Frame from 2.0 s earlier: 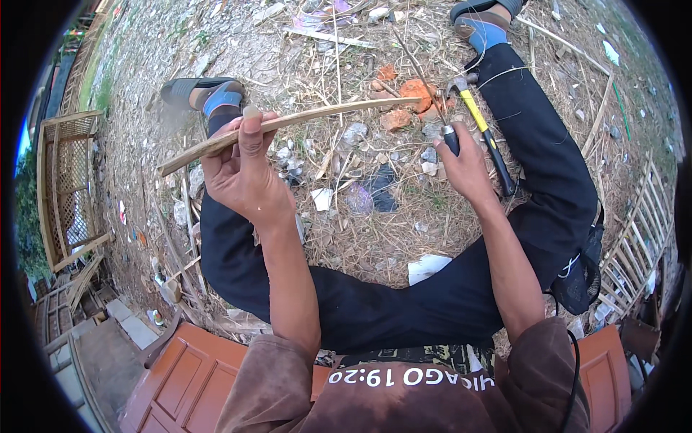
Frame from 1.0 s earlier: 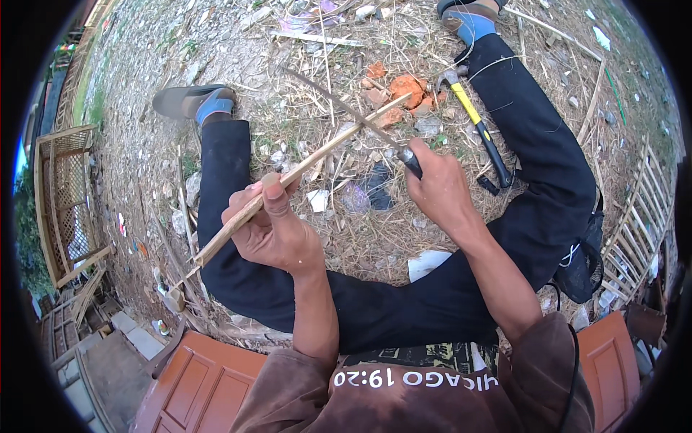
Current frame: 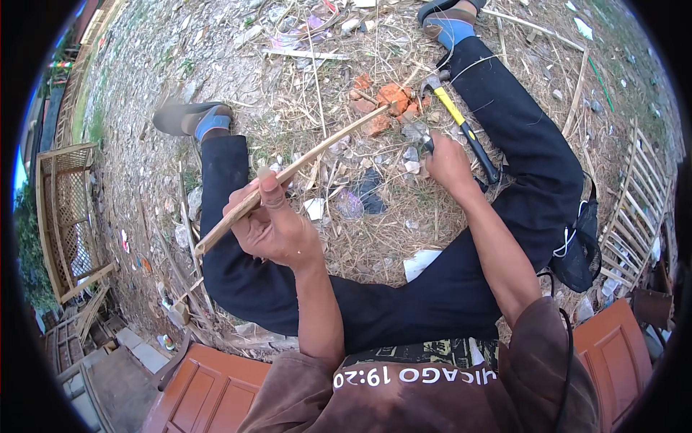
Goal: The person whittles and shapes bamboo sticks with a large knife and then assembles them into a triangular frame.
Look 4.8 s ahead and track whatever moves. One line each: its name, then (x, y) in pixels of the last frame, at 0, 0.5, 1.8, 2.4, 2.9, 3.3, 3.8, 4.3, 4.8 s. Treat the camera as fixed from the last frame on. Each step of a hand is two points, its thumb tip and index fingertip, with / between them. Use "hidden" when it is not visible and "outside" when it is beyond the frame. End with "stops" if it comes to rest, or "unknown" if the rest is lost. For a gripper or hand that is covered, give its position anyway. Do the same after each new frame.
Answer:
large knife with black handle: (415, 123) (422, 124) (325, 149) (395, 129) (409, 124) (386, 127) (358, 133) (392, 125) (374, 129)
left hand: (265, 179)/(260, 187) (249, 171)/(248, 177) (253, 187)/(255, 194) (257, 174)/(259, 185) (251, 168)/(258, 178) (257, 175)/(250, 177) (268, 190)/(260, 187) (248, 174)/(246, 175) (266, 180)/(261, 181)
right hand: (427, 156)/(428, 150) (429, 158)/(431, 151) (384, 186)/(390, 168) (412, 174)/(414, 158) (414, 178)/(416, 163) (419, 176)/(422, 163) (411, 181)/(411, 166) stops

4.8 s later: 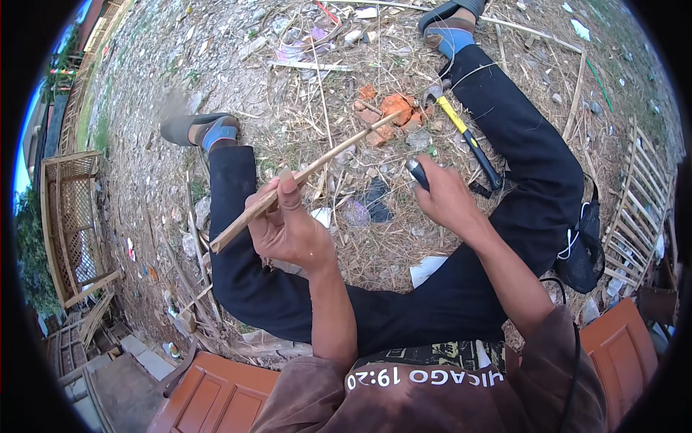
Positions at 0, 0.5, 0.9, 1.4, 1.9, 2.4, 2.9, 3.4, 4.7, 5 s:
large knife with black handle: (387, 136) (357, 150) (349, 152) (314, 175) (327, 172) (346, 142) (384, 130) (400, 124) (417, 139) (384, 137)
left hand: (284, 183)/(279, 184) (286, 178)/(289, 185) (280, 181)/(282, 189) (258, 181)/(263, 186) (263, 185)/(269, 190) (283, 173)/(288, 184) (284, 172)/(289, 185) (280, 165)/(287, 182) (275, 163)/(279, 173) (272, 171)/(271, 174)
right hand: (426, 184)/(424, 171) (402, 210)/(401, 195) (395, 215)/(395, 201) (382, 219)/(379, 203) (396, 210)/(393, 194) (387, 199)/(388, 183) (411, 179)/(412, 166) (412, 176)/(413, 168) (426, 186)/(431, 175) (412, 185)/(415, 168)

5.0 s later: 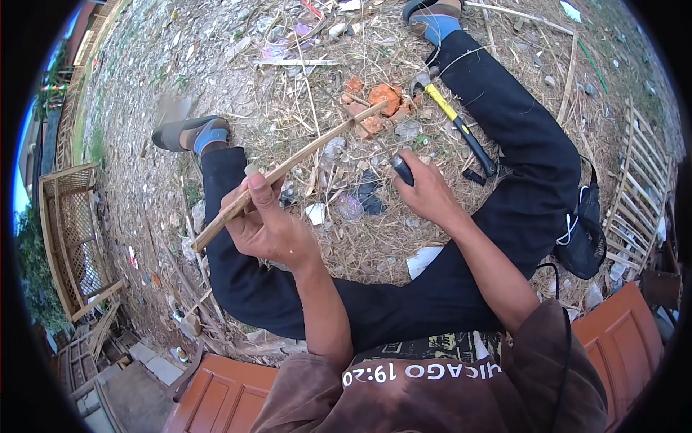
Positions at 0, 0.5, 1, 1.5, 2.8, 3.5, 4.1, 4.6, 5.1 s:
single bamboo stick: (292, 162) (303, 172) (303, 170) (293, 170) (298, 182) (272, 148) (282, 153) (286, 155) (280, 158)
large knife with black handle: (365, 131) (381, 126) (392, 131) (337, 151) (375, 130) (354, 126) (301, 165) (397, 112) (352, 123)
left hand: (250, 178)/(250, 180) (271, 194)/(261, 192) (277, 176)/(267, 178) (261, 189)/(253, 188) (281, 190)/(272, 192) (223, 153)/(227, 169) (238, 163)/(248, 180) (253, 165)/(256, 178) (250, 170)/(254, 188)
right hand: (398, 177)/(400, 160) (402, 178)/(405, 165) (413, 172)/(417, 163) (393, 182)/(394, 175) (414, 165)/(411, 158) (398, 169)/(399, 154) (361, 194)/(364, 182) (418, 151)/(419, 146) (413, 154)/(408, 149)

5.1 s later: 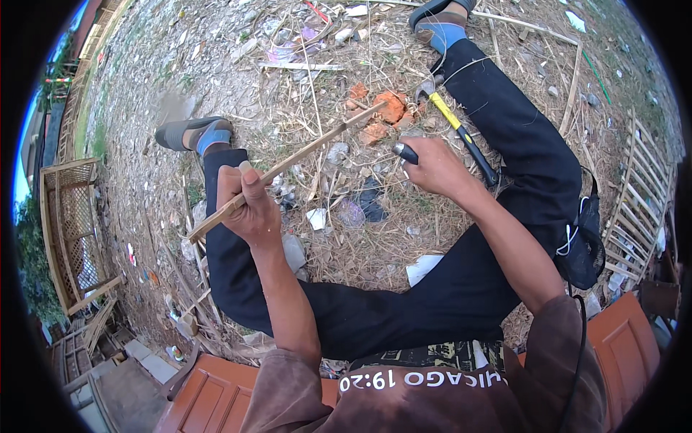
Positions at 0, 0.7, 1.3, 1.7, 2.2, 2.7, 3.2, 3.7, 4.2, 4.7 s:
single bamboo stick: (288, 162) (291, 169) (297, 180) (290, 177) (292, 175) (244, 141) (222, 184) (236, 169) (240, 164) (274, 172)
large knife with black handle: (359, 130) (386, 126) (375, 130) (369, 138) (381, 121) (380, 66) outside (430, 129) (431, 113) (402, 149)
left hand: (257, 173)/(259, 192) (251, 178)/(260, 195) (261, 188)/(264, 210) (254, 182)/(262, 203) (261, 177)/(264, 202) (208, 138)/(225, 148) (189, 180)/(208, 177) (232, 166)/(222, 158) (267, 168)/(247, 153) (268, 161)/(263, 147)
right hand: (419, 164)/(414, 159) (440, 158)/(439, 155) (421, 160)/(418, 155) (417, 168)/(412, 161) (434, 158)/(433, 155) (415, 93)/(420, 93) outside (458, 165)/(460, 160) (459, 152)/(460, 145) (440, 182)/(438, 163)

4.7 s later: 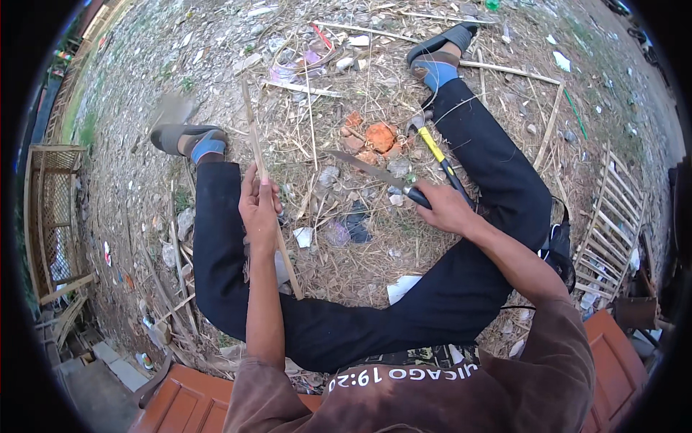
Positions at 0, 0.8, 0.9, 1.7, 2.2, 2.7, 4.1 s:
single bamboo stick: (266, 189) (292, 182) (293, 178) (268, 178) (242, 144) (318, 127) (346, 205)
large knife with black handle: (384, 176) (379, 193) stops
V-shaped joined bamboo frame: (561, 86) (561, 86) (561, 86) (578, 2) outside (300, 68) (310, 77)
left hand: (262, 179)/(257, 165) (292, 197)/(293, 190) (292, 193)/(293, 186) (273, 193)/(272, 186) (247, 171)/(238, 160) (342, 130)/(344, 116) (365, 208)/(369, 197)
right hand: (418, 208)/(417, 191) (526, 120)/(530, 123) (533, 138)/(542, 142) (565, 97)/(569, 100) (501, 78)/(498, 76) (406, 166)/(405, 160) (434, 187)/(432, 177)

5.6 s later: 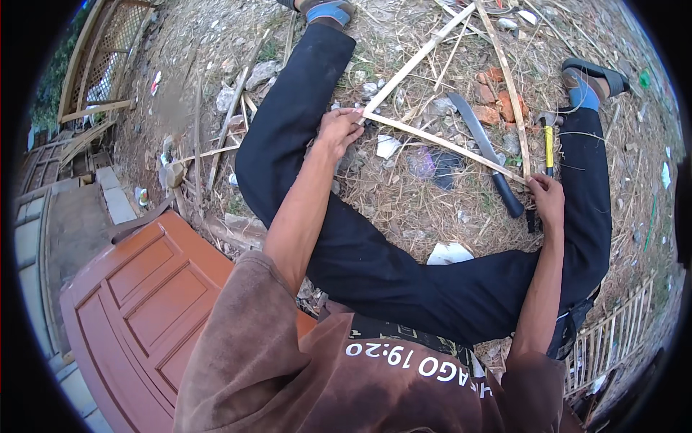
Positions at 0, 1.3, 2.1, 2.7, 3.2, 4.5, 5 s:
single bamboo stick: (446, 144) (478, 125) (480, 143) (480, 187) (487, 181) (481, 188) (481, 184)
V-shaped joined bamboo frame: (478, 5) (476, 14) outside hidden hidden hidden outside
left hand: (361, 111)/(357, 110) (387, 84)/(390, 89) (367, 87)/(363, 84) (361, 124)/(372, 107) (376, 112)/(390, 108) (368, 116)/(373, 119) (373, 114)/(374, 112)
right hand: (530, 178)/(531, 177) (553, 155)/(548, 172) (584, 194)/(571, 208) (580, 231)/(569, 232) (581, 227)/(567, 229) (576, 228)/(566, 226) (574, 225)/(564, 224)

